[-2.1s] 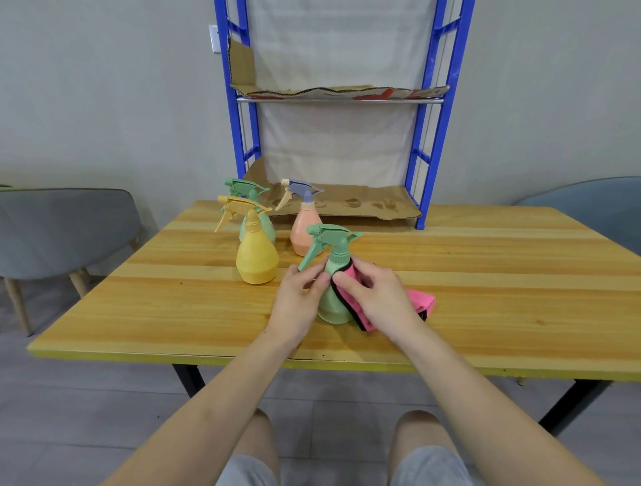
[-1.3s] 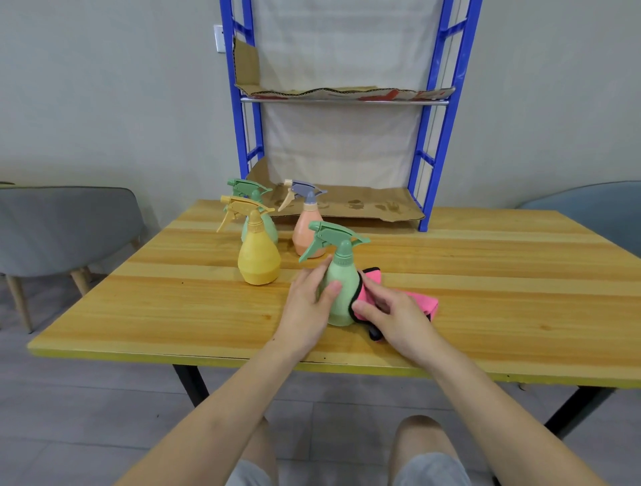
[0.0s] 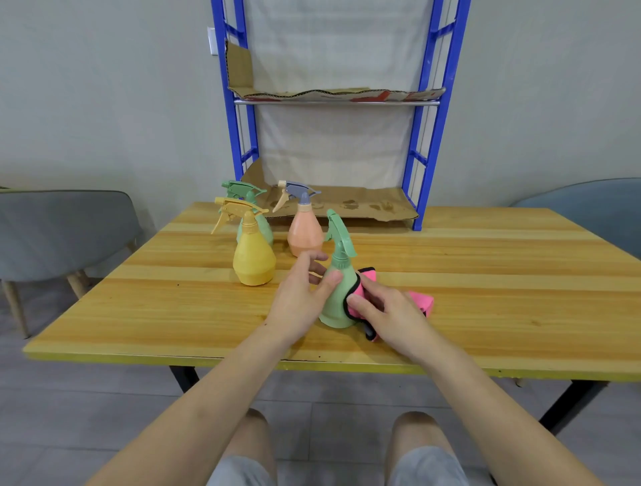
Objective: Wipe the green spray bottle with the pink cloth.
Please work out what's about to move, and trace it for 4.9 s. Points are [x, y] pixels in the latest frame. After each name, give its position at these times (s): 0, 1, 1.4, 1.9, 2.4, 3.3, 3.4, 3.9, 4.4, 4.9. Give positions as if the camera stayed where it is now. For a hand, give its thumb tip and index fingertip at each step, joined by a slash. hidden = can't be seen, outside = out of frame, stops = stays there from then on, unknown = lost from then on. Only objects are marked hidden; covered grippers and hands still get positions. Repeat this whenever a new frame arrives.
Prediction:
green spray bottle: [340, 287] [339, 286] [327, 280] [336, 256] [341, 245] [339, 240] [344, 236] [347, 237] [348, 234] [350, 260]
pink cloth with black trim: [379, 300] [384, 299] [385, 298] [394, 293] [400, 290] [370, 295] [360, 302] [361, 274] [356, 266] [373, 312]
left hand: [337, 271]/[331, 257] [347, 261]/[340, 255] [315, 249]/[323, 244] [313, 224]/[322, 224] [328, 216]/[338, 221] [307, 196]/[337, 206] [311, 190]/[340, 200] [332, 191]/[316, 198] [342, 192]/[348, 204] [346, 208]/[360, 216]
right hand: [351, 295]/[349, 268] [343, 292]/[349, 255] [352, 293]/[352, 263] [354, 279]/[358, 243] [345, 280]/[352, 236] [370, 255]/[362, 231] [377, 247]/[354, 239] [353, 272]/[375, 232] [350, 264]/[357, 229] [372, 241]/[354, 244]

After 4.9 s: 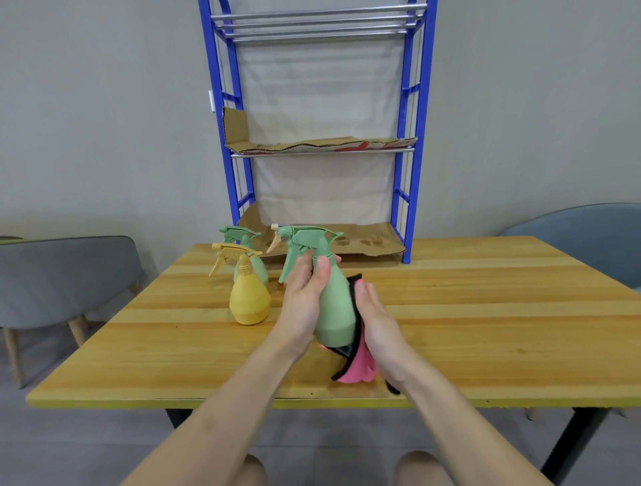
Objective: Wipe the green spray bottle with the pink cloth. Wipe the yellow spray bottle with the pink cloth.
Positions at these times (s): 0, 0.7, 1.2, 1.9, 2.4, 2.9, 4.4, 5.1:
green spray bottle: [334, 299] [336, 298] [353, 281] [343, 281] [350, 274] [393, 272] [423, 258] [423, 258]
pink cloth with black trim: [359, 347] [359, 347] [360, 338] [358, 344] [361, 345] [435, 322] [416, 321] [300, 305]
left hand: [327, 251]/[342, 257] [325, 246]/[345, 251] [336, 254]/[348, 263] [320, 239]/[331, 242] [329, 242]/[320, 241] [395, 248]/[380, 243] [354, 277]/[353, 264] [212, 240]/[213, 232]
right hand: [354, 279]/[339, 282] [358, 282]/[335, 288] [372, 293]/[367, 275] [374, 292]/[359, 277] [370, 314]/[372, 285] [456, 269]/[452, 266] [404, 272]/[399, 270] [290, 246]/[285, 244]

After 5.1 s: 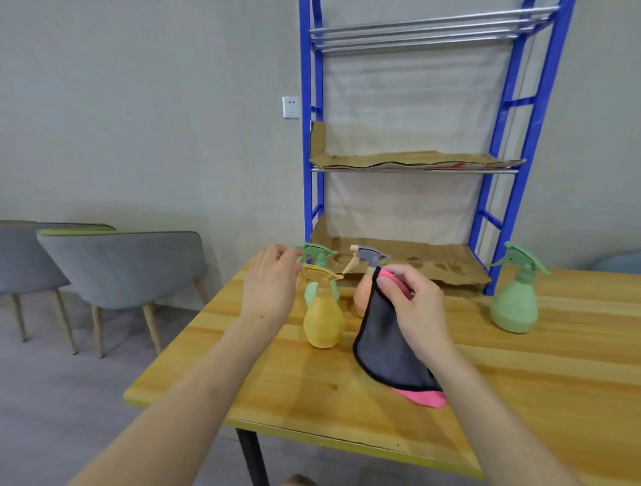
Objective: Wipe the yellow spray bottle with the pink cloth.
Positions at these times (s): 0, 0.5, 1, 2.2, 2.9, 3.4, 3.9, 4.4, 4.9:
yellow spray bottle: [324, 315] [326, 316] [393, 351] [424, 366] stops
pink cloth with black trim: [392, 346] [415, 346] [468, 349] [475, 377] [482, 383] [482, 371] [472, 383] [471, 385] [472, 389]
left hand: [298, 263]/[298, 253] [304, 266]/[307, 264] [370, 293]/[374, 291] [405, 306]/[411, 306] stops
right hand: [383, 279]/[378, 276] [407, 277]/[398, 271] [468, 270]/[456, 260] [431, 312]/[431, 316] [458, 326]/[456, 331] [446, 294]/[435, 286] [418, 323]/[419, 313] stops

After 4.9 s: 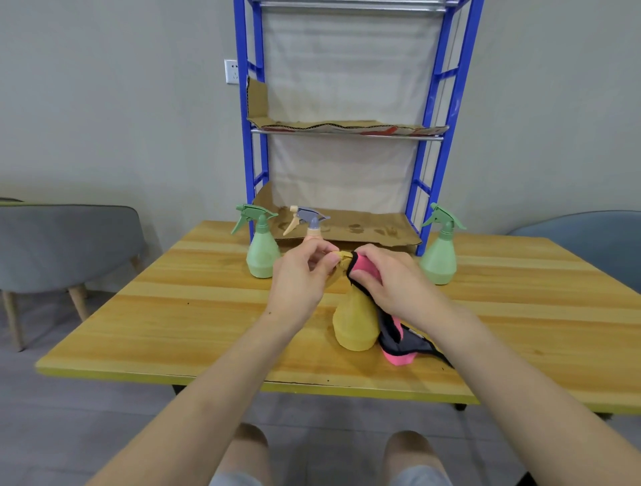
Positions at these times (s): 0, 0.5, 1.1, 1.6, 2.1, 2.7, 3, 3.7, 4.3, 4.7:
left hand: [334, 253]/[339, 254] [336, 252]/[340, 253] [341, 253]/[341, 258] [342, 253]/[343, 259] [340, 250]/[342, 256] [339, 246]/[340, 252] [339, 245]/[341, 252] [339, 246]/[340, 253] [335, 242]/[340, 245] [368, 247]/[344, 230]
right hand: [351, 270]/[352, 260] [354, 273]/[354, 257] [367, 281]/[355, 257] [363, 282]/[359, 265] [363, 282]/[359, 267] [367, 280]/[356, 266] [359, 272]/[370, 285] [364, 273]/[366, 271] [393, 274]/[393, 293] [377, 279]/[377, 272]

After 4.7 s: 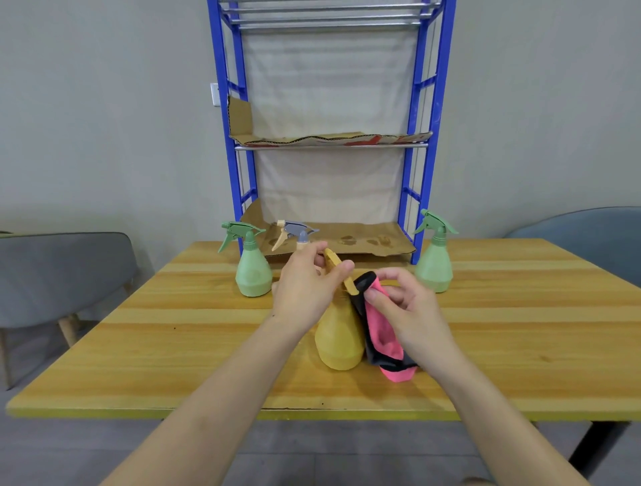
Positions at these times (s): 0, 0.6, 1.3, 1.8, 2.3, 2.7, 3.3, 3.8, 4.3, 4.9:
pink cloth with black trim: [382, 330] [379, 320] [367, 302] [357, 299] [356, 306] [350, 312] [349, 313] [349, 311] [386, 331] [378, 332]
left hand: [354, 257]/[331, 241] [342, 275]/[355, 264] [336, 271]/[359, 259] [336, 273]/[359, 260] [335, 274]/[355, 260] [334, 276]/[353, 260] [334, 273]/[354, 258] [333, 271]/[356, 260] [351, 263]/[355, 267] [337, 264]/[342, 267]
right hand: [367, 290]/[366, 283] [377, 262]/[376, 257] [367, 267]/[363, 263] [355, 279]/[356, 287] [351, 282]/[353, 296] [349, 291]/[353, 299] [349, 289]/[350, 297] [350, 292]/[350, 295] [393, 287]/[390, 279] [373, 278]/[374, 294]

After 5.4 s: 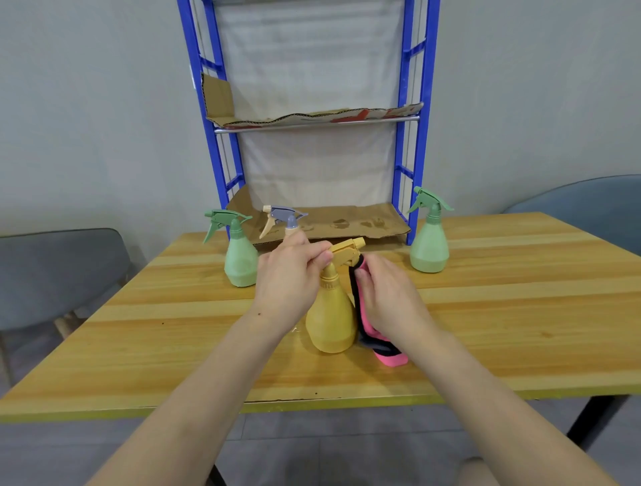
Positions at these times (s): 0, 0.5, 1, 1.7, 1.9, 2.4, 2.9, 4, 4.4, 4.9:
pink cloth with black trim: [368, 319] [364, 316] [370, 319] [358, 327] [357, 330] [354, 332] [345, 322] [341, 315] [351, 328] [350, 323]
left hand: [327, 249]/[331, 250] [324, 249]/[328, 251] [326, 250]/[330, 257] [322, 263]/[325, 253] [323, 284]/[327, 275] [324, 282]/[325, 273] [332, 278]/[321, 278] [324, 280]/[323, 273] [324, 286]/[320, 269] [329, 285]/[320, 274]
right hand: [361, 267]/[363, 278] [357, 267]/[362, 281] [364, 271]/[367, 282] [355, 310]/[343, 298] [361, 302]/[346, 320] [343, 317]/[348, 294] [336, 306]/[341, 276] [330, 300]/[341, 267] [343, 314]/[349, 280] [344, 293]/[335, 274]

